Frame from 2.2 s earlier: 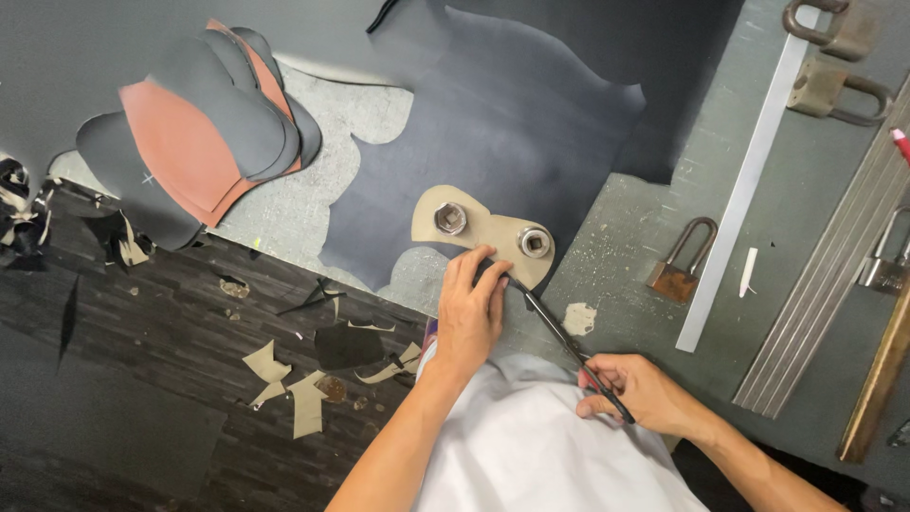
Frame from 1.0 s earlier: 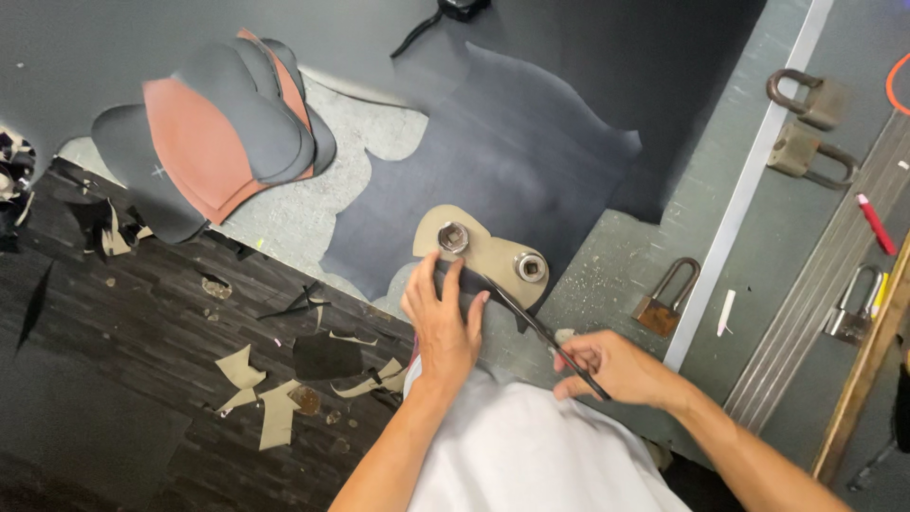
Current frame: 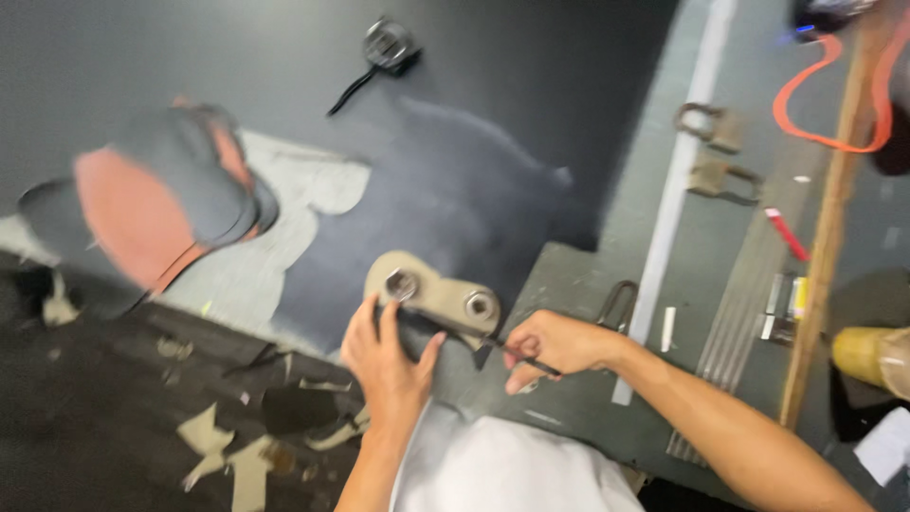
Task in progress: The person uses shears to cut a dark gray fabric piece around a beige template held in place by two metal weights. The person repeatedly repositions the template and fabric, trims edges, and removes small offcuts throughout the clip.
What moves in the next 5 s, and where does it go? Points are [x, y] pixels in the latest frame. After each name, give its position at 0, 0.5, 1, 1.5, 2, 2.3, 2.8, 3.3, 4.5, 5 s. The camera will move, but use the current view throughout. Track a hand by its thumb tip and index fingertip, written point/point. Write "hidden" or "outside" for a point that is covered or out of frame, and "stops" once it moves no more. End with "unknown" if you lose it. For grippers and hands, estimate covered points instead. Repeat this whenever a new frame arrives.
black shears with red handle: [491, 343] [488, 333] [487, 331] [490, 335] [495, 332] [481, 330] [479, 328] [473, 325] [467, 321] [530, 299]
beige template: [438, 293] [448, 294] [446, 295] [440, 297] [407, 308] [400, 313] [400, 317] [398, 325] [403, 319] [476, 297]
dark gray fabric piece: [434, 213] [445, 216] [445, 216] [442, 217] [429, 210] [423, 212] [421, 214] [425, 222] [425, 217] [464, 205]
left hand: [441, 338]/[392, 300] [444, 341]/[385, 297] [443, 342]/[386, 299] [421, 331]/[384, 297] [415, 332]/[377, 297] [415, 334]/[375, 298] [418, 339]/[376, 300] [419, 343]/[356, 291] [419, 343]/[360, 286] [432, 344]/[427, 316]
right hand: [511, 392]/[519, 373] [511, 384]/[519, 364] [515, 380]/[518, 361] [522, 386]/[525, 369] [529, 383]/[525, 367] [513, 378]/[511, 361] [508, 378]/[512, 358] [503, 372]/[506, 351] [478, 365]/[489, 344] [546, 363]/[552, 326]

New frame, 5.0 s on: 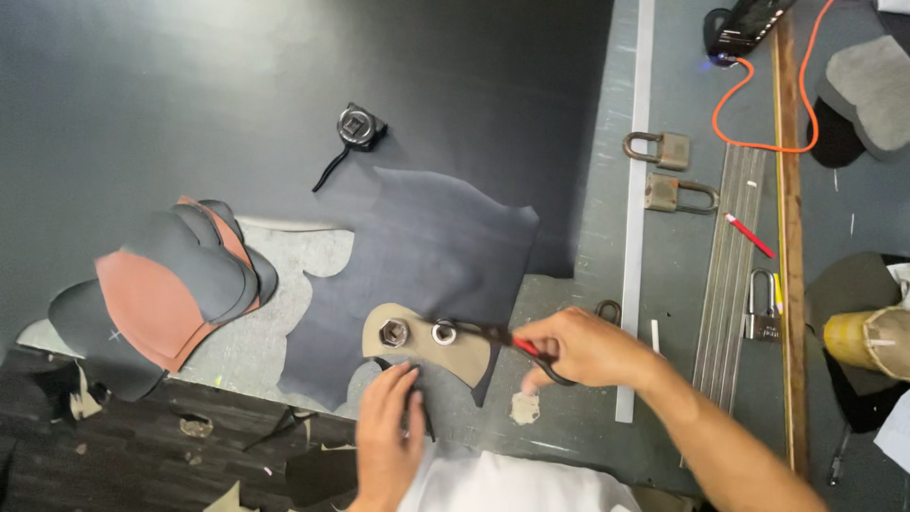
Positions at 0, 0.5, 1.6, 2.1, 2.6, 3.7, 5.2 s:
black shears with red handle: [500, 336] [428, 332] [439, 352] [436, 351] [434, 345] [481, 318] [555, 367]
round metal socket weight: [444, 333] [444, 333] [444, 333] [444, 333] [444, 333] [444, 333] [453, 359]
left hand: [416, 397]/[407, 369] [440, 382]/[419, 348] [439, 375]/[431, 354] [438, 373]/[433, 358] [443, 371]/[438, 357] [464, 375]/[431, 339] [466, 365]/[453, 331]
right hand: [525, 396]/[526, 359] [442, 376]/[439, 316] [458, 389]/[457, 339] [454, 380]/[454, 338] [452, 376]/[455, 334] [479, 370]/[494, 315] [576, 426]/[577, 398]

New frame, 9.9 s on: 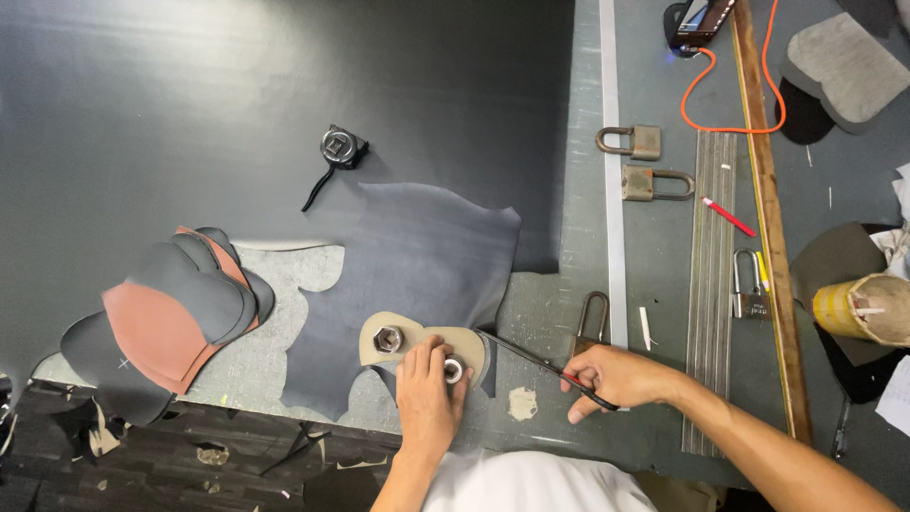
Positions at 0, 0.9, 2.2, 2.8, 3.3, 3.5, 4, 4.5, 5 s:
black shears with red handle: [547, 366] [546, 365] [545, 368] [543, 370] [541, 361] [535, 358] [532, 360] [534, 354] [525, 351]
round metal socket weight: [452, 370] [452, 369] [451, 372] [450, 375] [451, 379] [449, 384] stops
beige template: [422, 341] [422, 341] [423, 343] [422, 347] [419, 351] [416, 355] stops
left hand: [467, 371]/[446, 350] [467, 372]/[447, 350] [467, 374]/[447, 352] [466, 375]/[446, 354] [465, 383]/[448, 352] [464, 386]/[446, 357] stops
right hand: [574, 422]/[571, 395] [573, 422]/[568, 395] [571, 426]/[568, 398] [570, 426]/[567, 399] [570, 413]/[566, 392] [569, 407]/[563, 385] [568, 406]/[562, 388] [569, 395]/[566, 382] [560, 393]/[555, 375]

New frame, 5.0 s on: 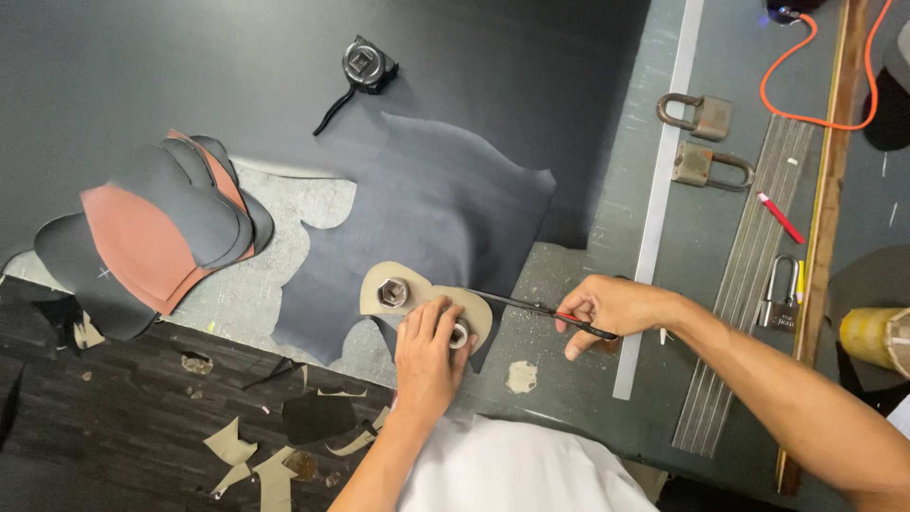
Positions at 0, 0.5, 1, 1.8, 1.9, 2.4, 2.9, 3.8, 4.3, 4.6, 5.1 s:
black shears with red handle: [540, 309] [531, 308] [524, 304] [518, 296] [514, 291] [511, 288] [519, 351] [492, 366] [489, 364] [487, 372] [484, 373]
round metal socket weight: [456, 334] [454, 337] [453, 339] [454, 338] [455, 338] [456, 340] [443, 331] [438, 330] stops
left hand: [471, 339]/[457, 308] [468, 340]/[453, 312] [468, 344]/[452, 313] [466, 343]/[449, 316] [468, 344]/[450, 316] [469, 343]/[450, 318] [462, 334]/[439, 309] [462, 341]/[440, 315] stops
right hand: [568, 358]/[565, 337] [564, 358]/[559, 335] [552, 354]/[553, 329] [553, 340]/[545, 318] [553, 332]/[542, 311] [551, 326]/[541, 304] [531, 387]/[524, 386] [486, 402]/[491, 391] [482, 402]/[487, 390] [477, 405]/[482, 395] [474, 404]/[483, 402]

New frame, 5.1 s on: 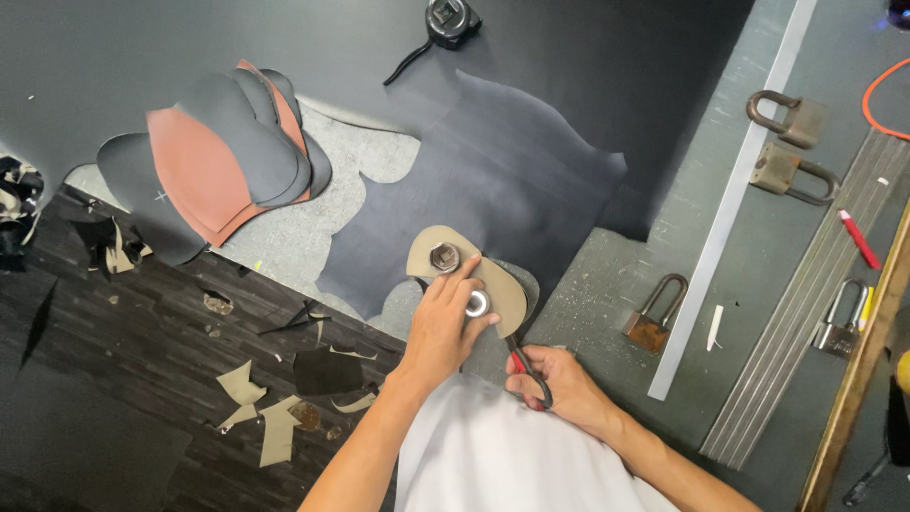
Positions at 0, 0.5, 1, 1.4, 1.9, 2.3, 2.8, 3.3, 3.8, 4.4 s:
black shears with red handle: [518, 353] [529, 345] [548, 331] [546, 328] [543, 323] [543, 316] [541, 314] [534, 298] [523, 278] [559, 307]
left hand: [496, 320]/[479, 289] [500, 316]/[483, 288] [499, 315]/[482, 285] [495, 317]/[478, 287] [496, 319]/[474, 289] [496, 320]/[474, 290] [494, 321]/[474, 291] [495, 319]/[474, 288] [501, 319]/[479, 291] [500, 305]/[475, 270]
right hand: [504, 382]/[512, 381] [513, 378]/[525, 374] [535, 368]/[547, 355] [536, 365]/[546, 354] [535, 364]/[546, 353] [537, 364]/[551, 350] [533, 354]/[545, 339] [527, 342]/[540, 321] [532, 335]/[548, 307] [564, 375]/[582, 348]

